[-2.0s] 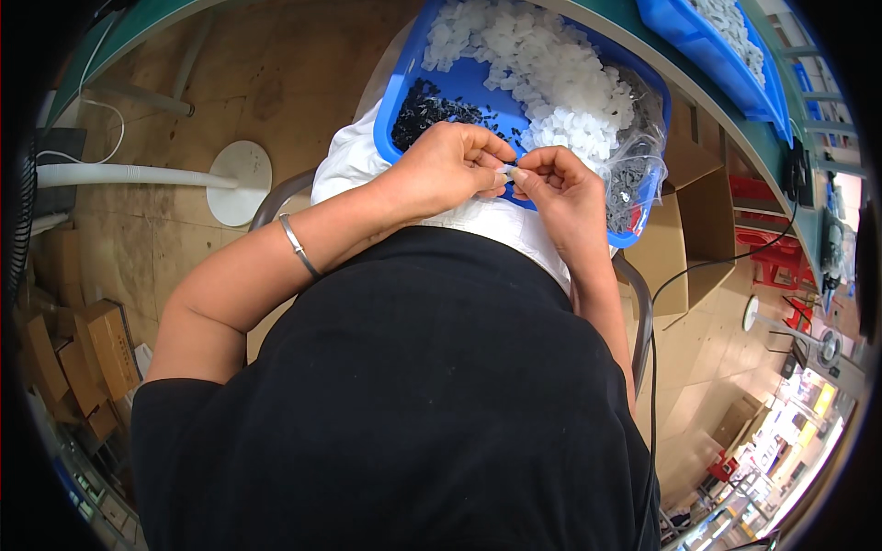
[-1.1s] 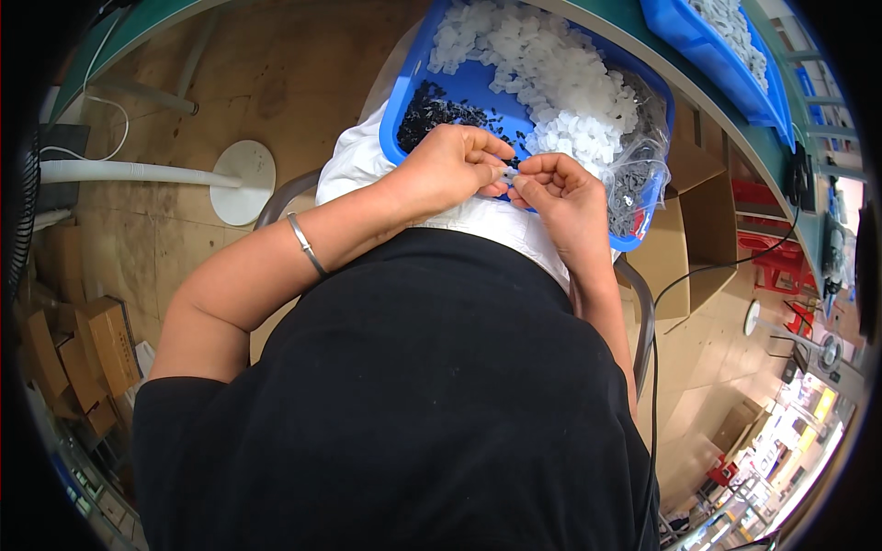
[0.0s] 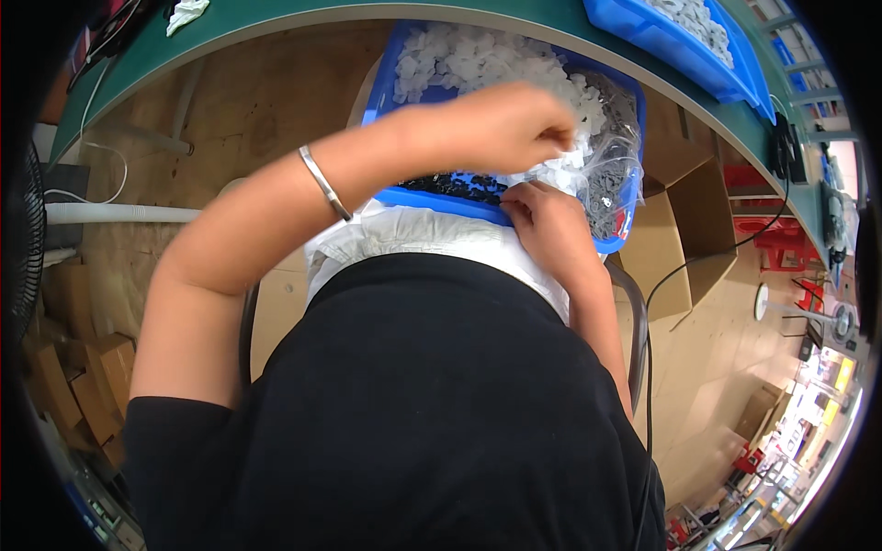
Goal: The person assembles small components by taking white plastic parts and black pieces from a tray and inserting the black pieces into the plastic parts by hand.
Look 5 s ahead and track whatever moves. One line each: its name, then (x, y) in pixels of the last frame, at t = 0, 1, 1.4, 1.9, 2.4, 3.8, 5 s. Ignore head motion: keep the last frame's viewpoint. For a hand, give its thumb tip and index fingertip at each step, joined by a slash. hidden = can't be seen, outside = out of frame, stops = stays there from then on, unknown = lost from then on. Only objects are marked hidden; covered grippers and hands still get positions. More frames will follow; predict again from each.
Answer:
small translucent white plastic part: hidden (483, 88) (453, 124) (468, 175) (472, 180) (478, 190) (478, 194)
left hand: (560, 146)/(568, 138) (484, 84)/(481, 83) (448, 111)/(449, 116) (466, 175)/(467, 167) (459, 176)/(469, 170) (477, 186)/(479, 183) (469, 194)/(478, 187)
right hand: (515, 206)/(514, 201) (482, 193)/(487, 189) (490, 192)/(493, 189) (490, 180)/(485, 174) (489, 180)/(479, 169) (603, 190)/(606, 186) (493, 190)/(488, 189)

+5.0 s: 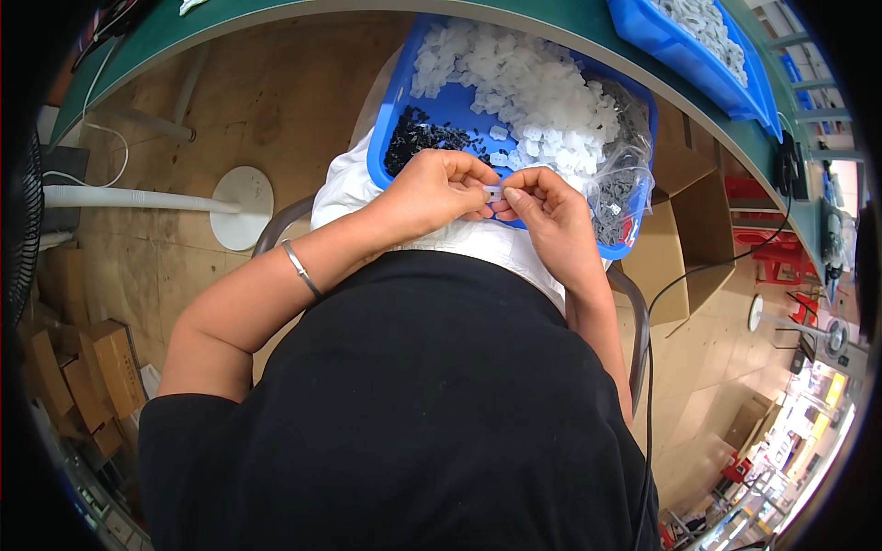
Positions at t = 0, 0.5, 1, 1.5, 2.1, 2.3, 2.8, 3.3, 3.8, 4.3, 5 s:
small translucent white plastic part: (493, 194) (489, 179) (491, 181) (496, 179) (498, 175) (502, 177) (502, 174) (502, 180) (498, 180) (496, 180) hidden
left hand: (484, 193)/(493, 187) (488, 179)/(493, 174) (484, 174)/(486, 174) (491, 180)/(486, 173) (490, 175)/(482, 168) (494, 173)/(488, 166) (494, 170)/(487, 164) (495, 180)/(495, 171) (488, 173)/(490, 168) (491, 175)/(491, 169) (660, 91)/(655, 84)
right hand: (509, 191)/(503, 190) (520, 183)/(513, 174) (513, 184)/(507, 178) (510, 184)/(508, 182) (512, 180)/(505, 185) (511, 182)/(503, 186) (515, 181)/(508, 184) (509, 181)/(507, 185) (513, 181)/(507, 187) (512, 181)/(508, 185) (525, 190)/(522, 184)

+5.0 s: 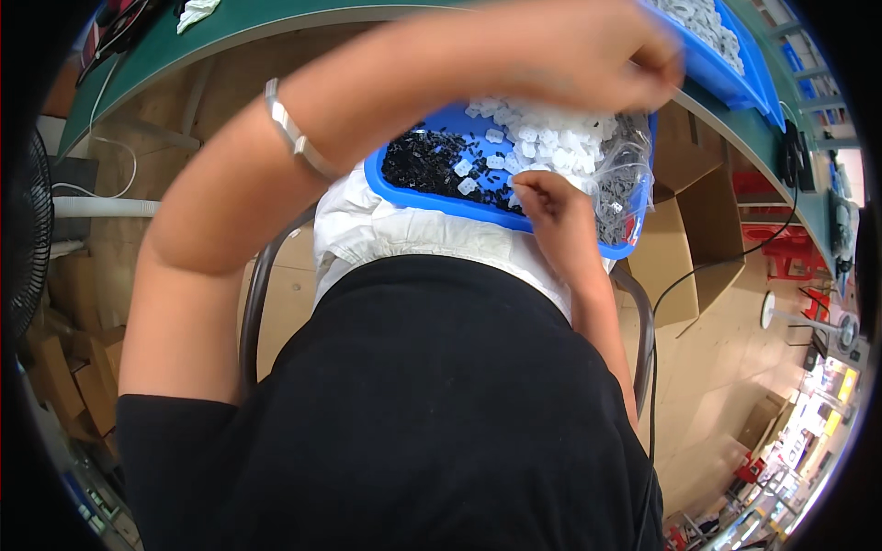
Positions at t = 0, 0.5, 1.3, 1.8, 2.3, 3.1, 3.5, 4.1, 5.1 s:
small translucent white plastic part: hidden hidden (470, 175) (478, 184) (478, 180) (482, 183) (484, 185) (489, 195) hidden
left hand: (649, 84)/(644, 77) (465, 172)/(467, 168) (463, 161)/(471, 168) (473, 173)/(478, 178) (469, 169)/(476, 175) (482, 178)/(485, 181) (480, 178)/(483, 176) (486, 188)/(491, 183) (486, 201)/(492, 191)
right hand: (523, 192)/(520, 186) (488, 196)/(491, 192) (501, 180)/(495, 173) (489, 189)/(494, 179) (497, 184)/(493, 173) (488, 187)/(491, 183) (608, 179)/(607, 175) (616, 208)/(613, 202) (499, 204)/(499, 204)

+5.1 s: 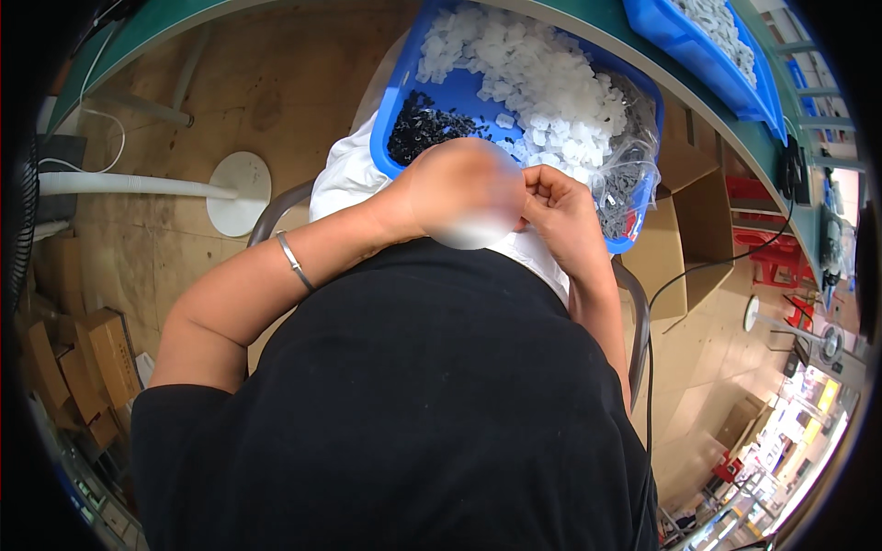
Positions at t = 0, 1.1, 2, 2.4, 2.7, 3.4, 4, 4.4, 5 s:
small translucent white plastic part: hidden (492, 171) (493, 165) (496, 168) (501, 170) (502, 174) (505, 171) (666, 32) hidden
left hand: (495, 186)/(501, 177) (491, 168)/(495, 163) (488, 169)/(495, 154) (492, 171)/(498, 159) (494, 172)/(498, 160) (501, 174)/(502, 158) (498, 167)/(500, 155) (653, 30)/(662, 30) (498, 151)/(507, 142)
right hand: (508, 190)/(507, 190) (527, 174)/(520, 167) (516, 178)/(512, 166) (524, 169)/(520, 165) (515, 168)/(511, 168) (513, 170)/(512, 172) (521, 167)/(512, 167) (560, 155)/(548, 157) (508, 186)/(505, 174)

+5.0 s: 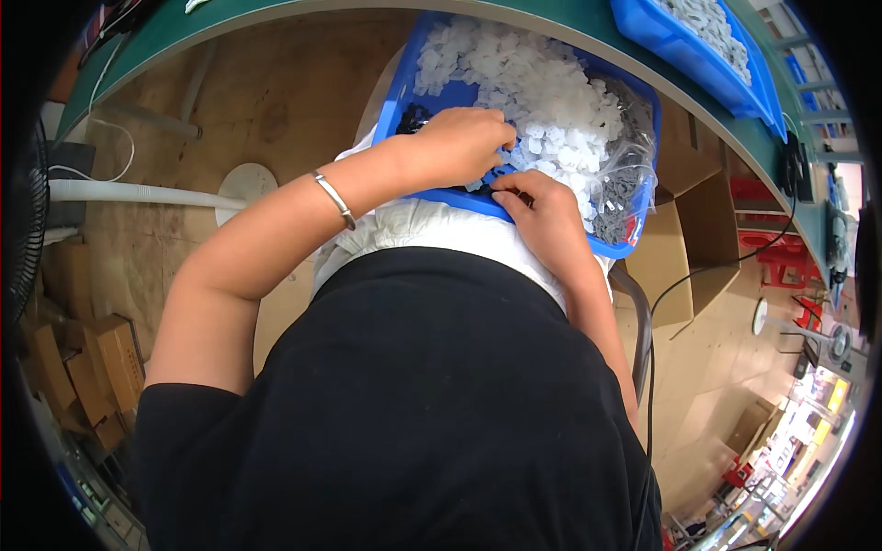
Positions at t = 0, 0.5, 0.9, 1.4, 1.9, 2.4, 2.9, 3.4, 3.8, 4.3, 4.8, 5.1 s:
small translucent white plastic part: hidden (494, 133) (472, 162) (471, 166) (477, 172) (481, 176) (483, 170) (486, 181) (480, 174) (483, 181) (490, 185) (496, 184)
left hand: (495, 161)/(504, 152) (490, 133)/(488, 137) (465, 151)/(470, 161) (465, 154)/(470, 160) (468, 159)/(476, 168) (482, 174)/(482, 176) (479, 166)/(483, 169) (486, 176)/(484, 179) (483, 168)/(491, 159) (482, 172)/(489, 169) (488, 177)/(493, 175) (491, 181)/(495, 175)
right hand: (505, 196)/(502, 183) (503, 190)/(502, 186) (500, 191)/(499, 183) (503, 171)/(499, 169) (495, 176)/(495, 167) (502, 169)/(507, 163) (496, 174)/(505, 168) (501, 180)/(506, 169) (616, 210)/(623, 210) (626, 205)/(626, 206) (557, 190)/(557, 185) (516, 189)/(512, 179)

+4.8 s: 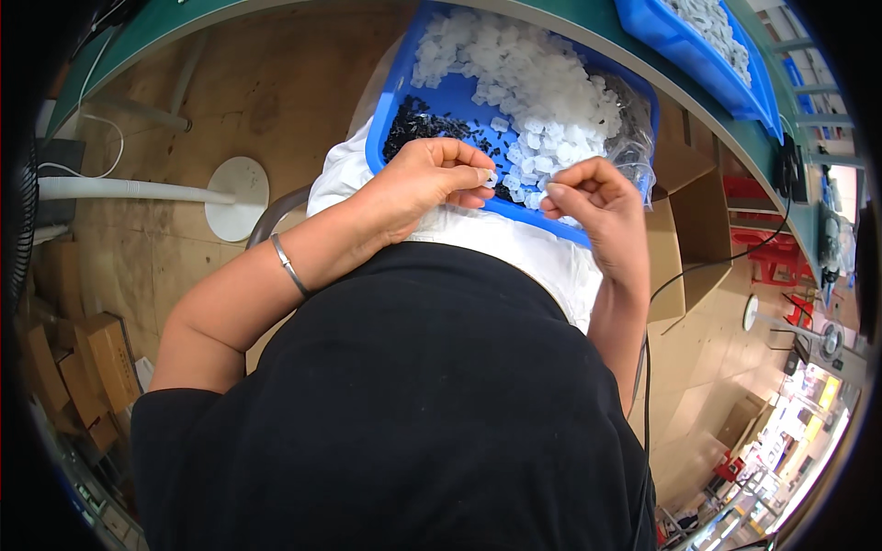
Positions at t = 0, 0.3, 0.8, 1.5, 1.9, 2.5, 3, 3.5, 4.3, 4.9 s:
small translucent white plastic part: (489, 179) (496, 178) (489, 170) (496, 170) (497, 168) (496, 167) (491, 167) (501, 164) (493, 165) (506, 154)
tiny black insert: (491, 180) (496, 180) (489, 170) (497, 169) (500, 169) (497, 169) (491, 168) (500, 165) (495, 165) hidden
left hand: (487, 171)/(492, 169) (490, 175)/(494, 169) (483, 165)/(485, 156) (489, 170)/(490, 162) (491, 170)/(492, 158) (487, 167)/(487, 159) (482, 166)/(481, 156) (488, 167)/(489, 159) (484, 159)/(487, 150) (497, 149)/(500, 133)
right hand: (557, 186)/(557, 181) (516, 184)/(511, 173) (522, 171)/(515, 166) (512, 163)/(507, 167) (512, 161)/(510, 166) (512, 162)/(505, 168) (507, 164)/(500, 168) (516, 159)/(507, 164) (513, 164)/(504, 162) (519, 161)/(520, 156)

